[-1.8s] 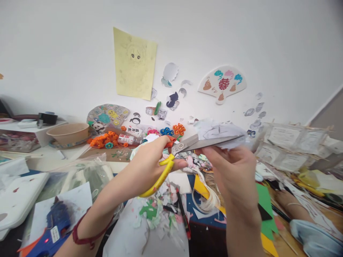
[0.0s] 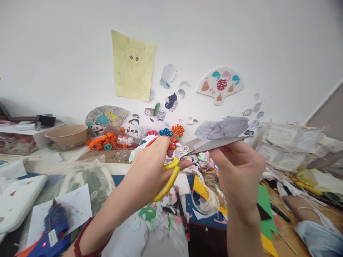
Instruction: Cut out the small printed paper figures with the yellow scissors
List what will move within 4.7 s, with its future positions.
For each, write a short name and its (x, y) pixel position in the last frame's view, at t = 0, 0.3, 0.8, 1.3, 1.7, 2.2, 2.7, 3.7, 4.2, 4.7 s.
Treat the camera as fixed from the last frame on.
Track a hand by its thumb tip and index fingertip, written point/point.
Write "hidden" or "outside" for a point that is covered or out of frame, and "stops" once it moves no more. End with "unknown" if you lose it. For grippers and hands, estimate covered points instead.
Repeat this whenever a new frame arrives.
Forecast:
yellow and red scissors: (184, 151) (184, 150) (185, 152) (185, 153) (186, 154) (186, 153) (186, 154) (188, 156) stops
printed paper figure: (222, 129) (222, 130) (223, 131) (223, 131) (224, 134) (220, 134) (221, 135) (221, 138) (222, 139) (215, 140)
left hand: (189, 160)/(167, 158) (189, 158)/(168, 157) (186, 159)/(168, 159) (182, 161)/(167, 160) (184, 163)/(169, 160) (185, 164)/(171, 157) (184, 164)/(169, 157) (185, 165)/(168, 160) (184, 165)/(170, 159) (183, 167)/(171, 159)
right hand: (207, 145)/(210, 139) (206, 144)/(209, 139) (209, 147)/(211, 139) (212, 148)/(214, 141) (214, 151)/(217, 144) (214, 152)/(218, 150) (214, 152)/(216, 152) (213, 156)/(214, 153) (214, 158)/(217, 161) (212, 160)/(209, 153)

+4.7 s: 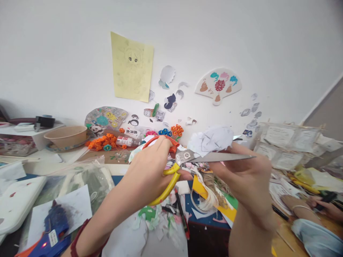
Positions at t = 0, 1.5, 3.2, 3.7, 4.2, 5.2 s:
yellow and red scissors: (185, 156) (184, 158) (171, 157) (162, 135) (162, 136) (165, 142)
printed paper figure: (212, 140) (209, 141) (215, 137) (202, 161) (201, 163) (198, 168)
left hand: (181, 166)/(169, 159) (179, 167)/(168, 160) (165, 170)/(158, 158) (179, 146)/(167, 154) (191, 164)/(173, 157) (187, 168)/(168, 163)
right hand: (209, 159)/(206, 153) (206, 162)/(206, 159) (211, 154)/(212, 149) (193, 160)/(198, 153) (197, 160)/(198, 155) (215, 154)/(210, 146)

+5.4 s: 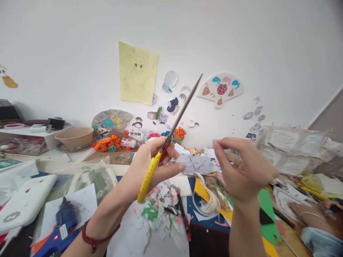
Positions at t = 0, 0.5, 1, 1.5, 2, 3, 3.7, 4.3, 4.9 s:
yellow and red scissors: (168, 141) (165, 136) (166, 139) (170, 144) (165, 138) (152, 131) (154, 131) (162, 136) (161, 168)
printed paper figure: (197, 164) (195, 153) (193, 154) (191, 154) (187, 157) (179, 141) (178, 142) (181, 150) (173, 182)
left hand: (186, 165)/(169, 159) (183, 156)/(166, 155) (184, 156)/(169, 156) (182, 156)/(167, 156) (183, 155)/(168, 153) (173, 149)/(158, 146) (173, 150)/(159, 147) (173, 157)/(164, 152) (166, 188)/(160, 182)
right hand: (218, 146)/(215, 145) (203, 152)/(195, 142) (202, 156)/(202, 148) (206, 151)/(205, 150) (195, 158)/(197, 159) (175, 160)/(180, 152) (179, 159)/(181, 152) (181, 157)/(180, 157) (173, 190)/(173, 188)

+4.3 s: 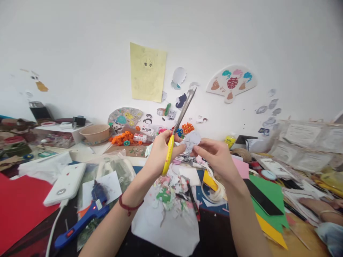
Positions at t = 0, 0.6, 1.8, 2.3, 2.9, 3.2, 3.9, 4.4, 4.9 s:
yellow and red scissors: (175, 129) (174, 158) (171, 192) (172, 191) (173, 191) (173, 191) (172, 191) (165, 186) (168, 187)
printed paper figure: (192, 141) (185, 170) (203, 168) (204, 169) (205, 169) (205, 169) (206, 168) (206, 166) (198, 168)
left hand: (186, 148)/(178, 143) (179, 174)/(174, 170) (173, 197)/(162, 199) (174, 197)/(162, 199) (174, 197)/(162, 200) (173, 197)/(161, 201) (173, 195)/(161, 199) (167, 193)/(163, 192) (172, 191)/(168, 188)
right hand: (192, 147)/(191, 148) (185, 176)/(185, 174) (199, 173)/(200, 167) (201, 174)/(202, 169) (201, 174)/(202, 169) (201, 174)/(202, 169) (202, 174)/(202, 169) (203, 171)/(203, 167) (195, 174)/(196, 169)

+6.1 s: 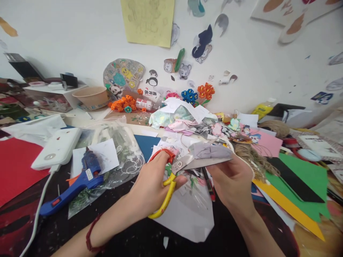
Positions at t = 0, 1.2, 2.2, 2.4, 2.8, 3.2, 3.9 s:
yellow and red scissors: (178, 165) (179, 165) (179, 166) (179, 166) (179, 166) (179, 165) (160, 144)
printed paper figure: (210, 151) (209, 152) (210, 153) (210, 153) (210, 153) (210, 151) (217, 135)
left hand: (181, 173)/(171, 169) (180, 174)/(170, 169) (178, 175)/(169, 170) (179, 173)/(169, 170) (179, 174)/(168, 170) (176, 177)/(170, 167) (165, 154)/(161, 146)
right hand: (203, 161)/(205, 152) (201, 162)/(205, 152) (200, 162)/(205, 151) (201, 163)/(205, 153) (202, 162)/(206, 152) (203, 162)/(208, 151) (215, 145)/(211, 135)

